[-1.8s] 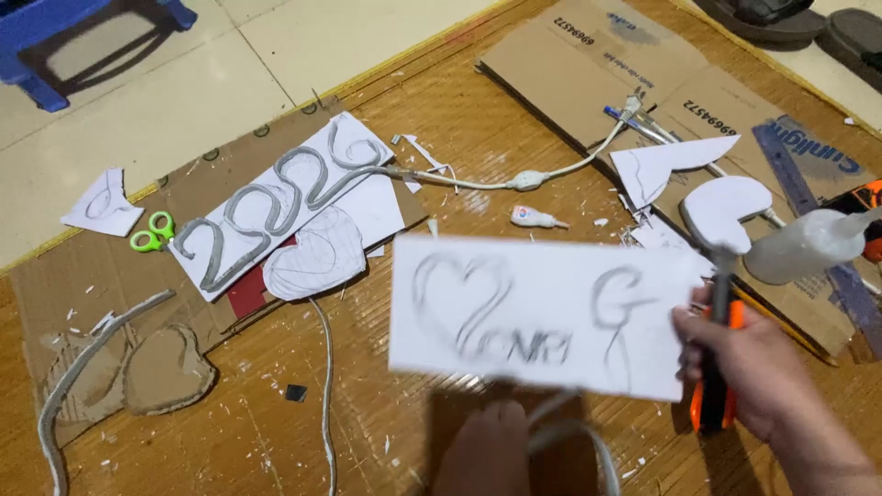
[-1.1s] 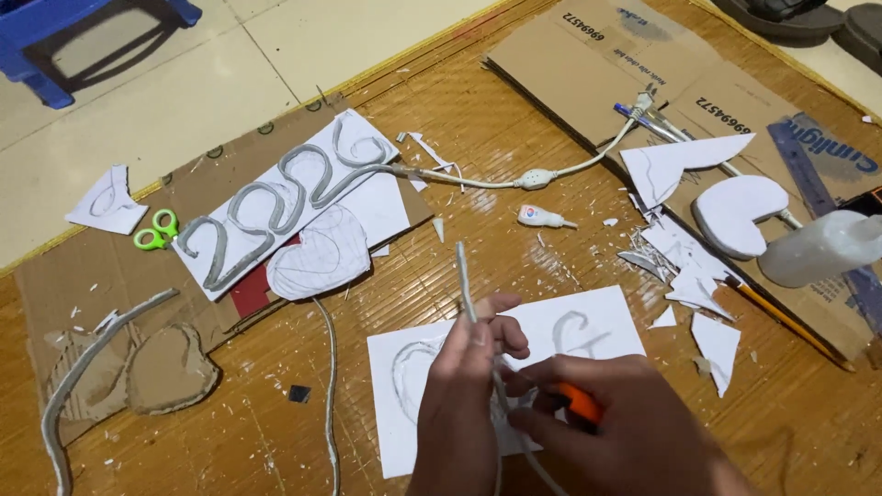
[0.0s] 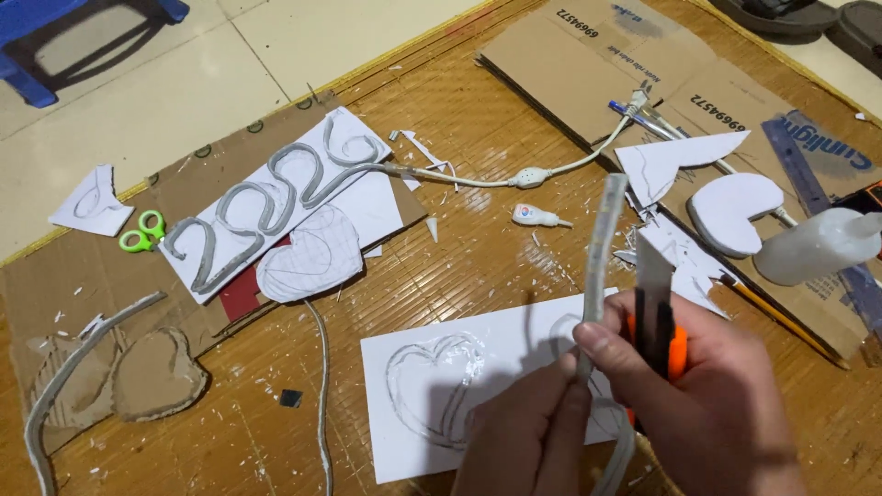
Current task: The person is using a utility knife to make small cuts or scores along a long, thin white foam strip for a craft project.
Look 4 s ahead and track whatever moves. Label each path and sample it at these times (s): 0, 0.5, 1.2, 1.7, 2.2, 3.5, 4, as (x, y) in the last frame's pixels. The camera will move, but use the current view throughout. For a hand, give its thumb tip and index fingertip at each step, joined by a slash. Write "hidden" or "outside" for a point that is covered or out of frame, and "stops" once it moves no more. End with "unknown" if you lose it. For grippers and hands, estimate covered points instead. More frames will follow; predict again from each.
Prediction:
orange and black utility knife: (655, 344) (653, 335) (651, 342) (596, 371) (596, 373) (583, 382) (584, 381)
long thin white strip: (584, 351) (573, 345) (566, 349) (539, 324) stops
left hand: (578, 396)/(589, 378) (567, 395)/(574, 324) (565, 383)/(583, 316) (530, 380)/(551, 307) (520, 363)/(543, 318) (512, 362)/(545, 320) (517, 366)/(549, 323)
right hand: (590, 341)/(592, 358) (609, 319)/(598, 353) (603, 329)/(581, 350) (570, 381)/(554, 383) (563, 386)/(540, 357) (546, 390)/(531, 388) (550, 391)/(521, 355)

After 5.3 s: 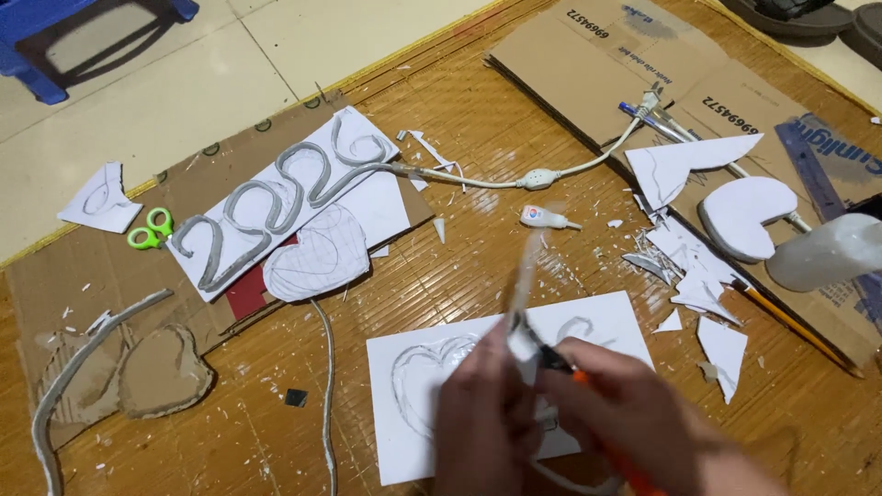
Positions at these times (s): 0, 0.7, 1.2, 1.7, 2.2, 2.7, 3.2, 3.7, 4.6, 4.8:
orange and black utility knife: (579, 379) (609, 372) (589, 391) (596, 389) (600, 395) (609, 376) (611, 366) (667, 335) (594, 368) (595, 373)
long thin white strip: (515, 325) (481, 361) (481, 363) (434, 364) (421, 371) (442, 328) (536, 337) (578, 353) (544, 316) (543, 320)
left hand: (470, 337)/(516, 314) (551, 369)/(519, 357) (572, 381)/(518, 370) (477, 333)/(488, 344) (504, 342)/(483, 350) (434, 332)/(471, 375) (511, 342)/(545, 372) (548, 365)/(574, 389) (511, 349)/(539, 383) (511, 348)/(558, 345)
right hand: (549, 375)/(557, 388) (590, 388)/(603, 393) (572, 402)/(565, 387) (589, 411)/(581, 382) (590, 427)/(568, 393) (581, 386)/(581, 380) (564, 375)/(557, 329) (616, 310)/(610, 358) (563, 379)/(544, 359) (564, 389)/(543, 356)

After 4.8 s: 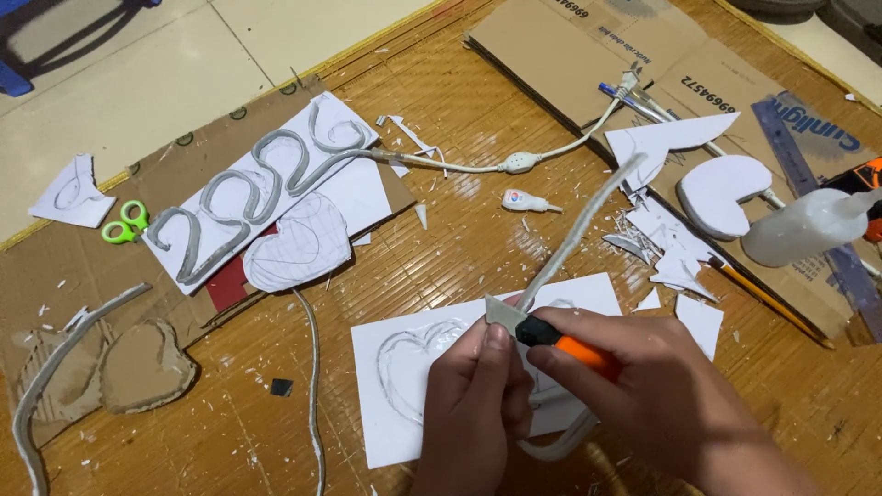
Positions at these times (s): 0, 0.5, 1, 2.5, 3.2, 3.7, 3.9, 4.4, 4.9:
orange and black utility knife: (575, 350) (570, 350) (557, 353) (565, 347) (528, 361) (510, 353) (515, 372) (632, 408) (563, 426)
long thin white strip: (525, 300) (515, 297) (506, 296) (527, 303) (499, 319) (495, 323) (502, 337) (495, 365) (495, 350)
left hand: (493, 329)/(540, 325) (486, 323)/(513, 362) (476, 323)/(514, 356) (497, 332)/(522, 353) (482, 358)/(493, 334) (478, 361)/(487, 360) (479, 375)/(487, 359) (485, 385)/(504, 361) (500, 398)/(516, 364)
right hand: (545, 367)/(525, 336) (541, 364)/(523, 336) (526, 367)/(512, 329) (544, 354)/(529, 333) (514, 360)/(529, 376) (494, 357)/(507, 364) (498, 385)/(510, 375) (607, 433)/(598, 361) (555, 452)/(537, 379)

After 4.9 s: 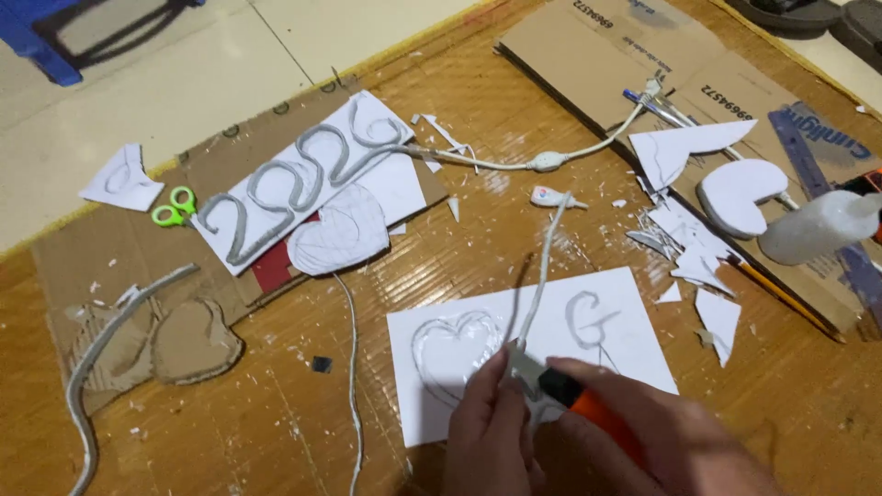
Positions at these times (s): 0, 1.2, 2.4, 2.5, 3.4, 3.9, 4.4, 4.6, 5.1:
orange and black utility knife: (586, 404) (585, 387) (586, 390) (585, 389) (590, 388) (596, 388) (626, 380) (611, 390) (627, 388)
long thin white strip: (522, 338) (538, 328) (548, 333) (549, 335) (549, 336) (548, 335) (554, 357) (560, 345) (559, 342)
left hand: (527, 379)/(541, 352) (528, 371)/(540, 326) (526, 366)/(543, 356) (526, 364)/(543, 355) (529, 361)/(551, 351) (539, 374)/(559, 363) (545, 376)/(562, 358) (549, 373)/(568, 339) (565, 386)/(556, 320)
right hand: (579, 425)/(562, 362) (581, 405)/(570, 358) (581, 410)/(569, 355) (578, 406)/(565, 352) (594, 399)/(572, 355) (614, 383)/(583, 347) (621, 374)/(583, 348) (588, 401)/(552, 383) (598, 401)/(565, 393)

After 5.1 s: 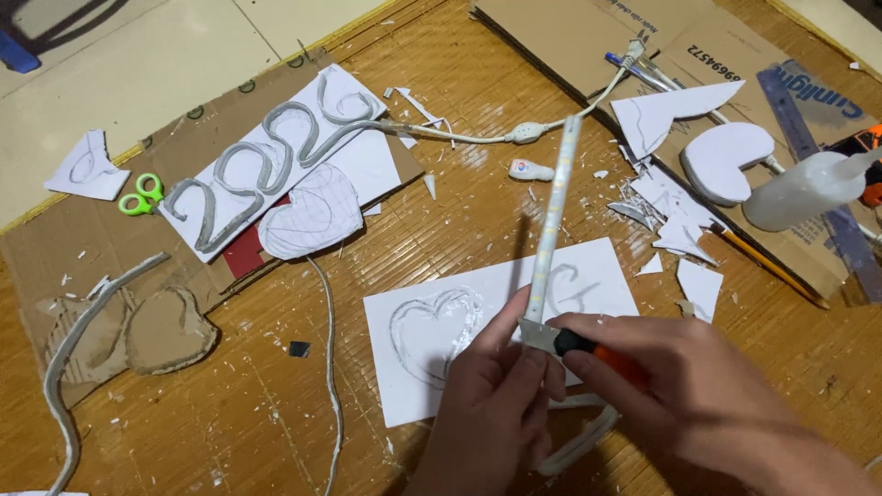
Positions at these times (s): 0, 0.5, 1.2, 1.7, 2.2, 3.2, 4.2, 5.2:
orange and black utility knife: (602, 357) (606, 353) (574, 362) (581, 357) (586, 349) (594, 348) (592, 352) (585, 359)
left hand: (538, 359)/(530, 291) (526, 356)/(540, 307) (509, 345)/(530, 325) (514, 346)/(525, 320) (512, 339)/(529, 323) (525, 340)/(538, 294) (534, 338)/(539, 295) (525, 344)/(538, 310)
right hand: (574, 372)/(540, 365) (577, 369)/(536, 340) (552, 372)/(540, 333) (557, 368)/(536, 323) (562, 354)/(540, 331) (567, 351)/(540, 302) (567, 358)/(537, 312) (564, 372)/(553, 326)

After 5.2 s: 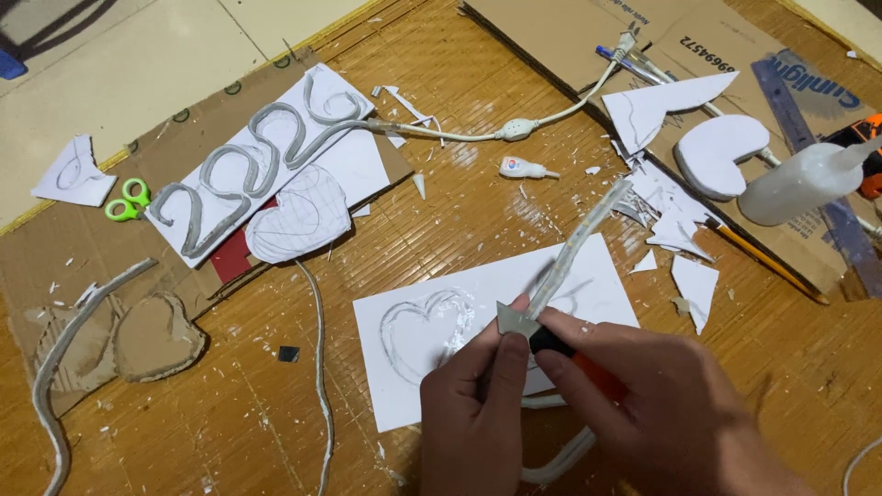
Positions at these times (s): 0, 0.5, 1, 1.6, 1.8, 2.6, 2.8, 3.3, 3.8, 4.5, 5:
orange and black utility knife: (579, 361) (582, 358) (581, 357) (585, 358) (585, 360) (588, 355) (587, 358) (587, 356) (585, 360) (589, 352) (631, 304)
left hand: (516, 346)/(531, 311) (519, 341)/(536, 314) (520, 343)/(540, 341) (526, 352)/(547, 315) (527, 353)/(547, 316) (522, 355)/(538, 307) (520, 353)/(534, 303) (522, 349)/(531, 299) (522, 356)/(534, 314) (518, 344)/(535, 317) (504, 329)/(530, 285)
right hand: (557, 375)/(546, 327) (557, 374)/(538, 336) (559, 371)/(556, 328) (556, 371)/(527, 320) (555, 365)/(528, 323) (562, 360)/(526, 329) (562, 368)/(530, 339) (565, 367)/(537, 344) (562, 366)/(536, 339) (562, 365)/(538, 337) (606, 313)/(600, 282)

